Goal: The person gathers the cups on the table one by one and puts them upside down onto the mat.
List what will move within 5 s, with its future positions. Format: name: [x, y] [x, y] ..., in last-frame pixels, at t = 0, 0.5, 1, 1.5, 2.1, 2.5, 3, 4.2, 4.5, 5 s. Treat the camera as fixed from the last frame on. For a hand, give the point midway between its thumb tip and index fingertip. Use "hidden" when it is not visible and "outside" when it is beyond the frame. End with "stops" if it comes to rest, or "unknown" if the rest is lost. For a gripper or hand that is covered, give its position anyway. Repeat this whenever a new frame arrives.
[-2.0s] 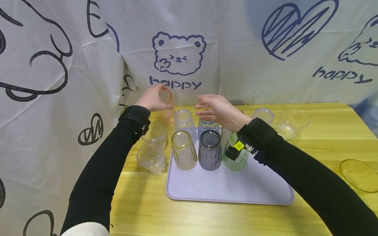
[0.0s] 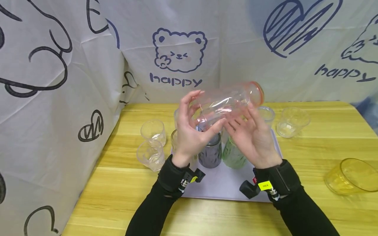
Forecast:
tall pink glass: [228, 105] [236, 113] [244, 114] [266, 113] [287, 123] [294, 132] [288, 144] [266, 151] stops
left hand: [209, 107] [220, 114] [218, 117] [208, 125] [199, 137] [195, 140] [193, 142] [190, 139] stops
right hand: [237, 102] [242, 99] [250, 102] [271, 99] [288, 110] [292, 122] [282, 137] [259, 145] [263, 148] [262, 148]

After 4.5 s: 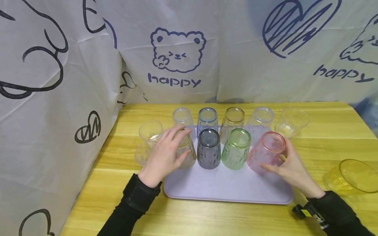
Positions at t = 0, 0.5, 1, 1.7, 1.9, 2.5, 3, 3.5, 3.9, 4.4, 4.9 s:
right hand: [262, 149] [261, 148] [262, 147] [276, 141] [282, 138] [248, 143] [204, 152] [183, 162] [179, 162] stops

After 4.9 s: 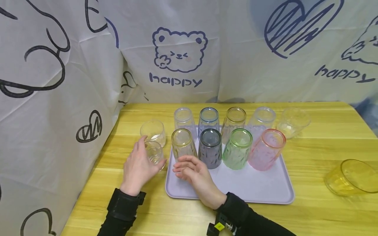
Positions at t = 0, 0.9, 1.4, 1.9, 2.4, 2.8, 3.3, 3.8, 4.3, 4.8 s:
short clear glass: [152, 155] [152, 168] [169, 174] [186, 172] [201, 159] [205, 158] [205, 158] [205, 158] [207, 166] [197, 173]
left hand: [156, 147] [157, 156] [170, 158] [179, 151] [181, 142] [181, 139] [182, 138] [175, 136] [169, 136] [164, 137]
right hand: [179, 162] [186, 159] [198, 153] [205, 148] [204, 146] [200, 145] [201, 145] [201, 146] [193, 154] [180, 165]

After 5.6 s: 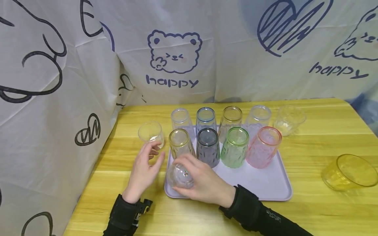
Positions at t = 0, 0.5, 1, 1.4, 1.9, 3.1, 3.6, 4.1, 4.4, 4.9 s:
left hand: [164, 147] [167, 156] [168, 158] [169, 158] [170, 159] [172, 159] [167, 155] [152, 139] [145, 129] [152, 126]
right hand: [173, 173] [171, 175] [170, 174] [178, 173] [181, 172] [182, 172] [181, 169] [184, 148] [181, 140] [170, 145]

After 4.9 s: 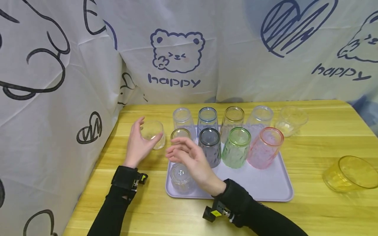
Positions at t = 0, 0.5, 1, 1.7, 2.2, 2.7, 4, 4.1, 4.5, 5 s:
short clear glass: [152, 135] [153, 135] [149, 138] [149, 137] [147, 136] [149, 126] [195, 123] [197, 124] [202, 127] [209, 131]
left hand: [154, 125] [156, 125] [153, 127] [154, 126] [151, 125] [149, 116] [177, 110] [179, 112] [184, 114] [191, 117]
right hand: [172, 145] [171, 147] [170, 148] [164, 149] [163, 149] [173, 142] [217, 123] [218, 123] [219, 122] [216, 124]

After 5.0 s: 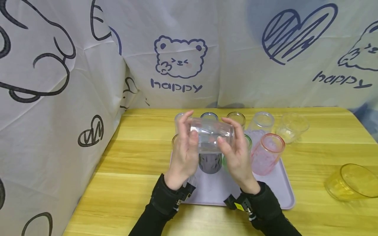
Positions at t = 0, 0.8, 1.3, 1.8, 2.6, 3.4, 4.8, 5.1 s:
short clear glass: [211, 136] [215, 136] [220, 138] [220, 145] [214, 178] [210, 184] stops
left hand: [193, 121] [198, 121] [195, 125] [186, 136] [187, 158] [184, 160] [178, 154] [175, 156]
right hand: [217, 129] [218, 129] [221, 131] [216, 139] [205, 175] [201, 182] [210, 177] [210, 177]

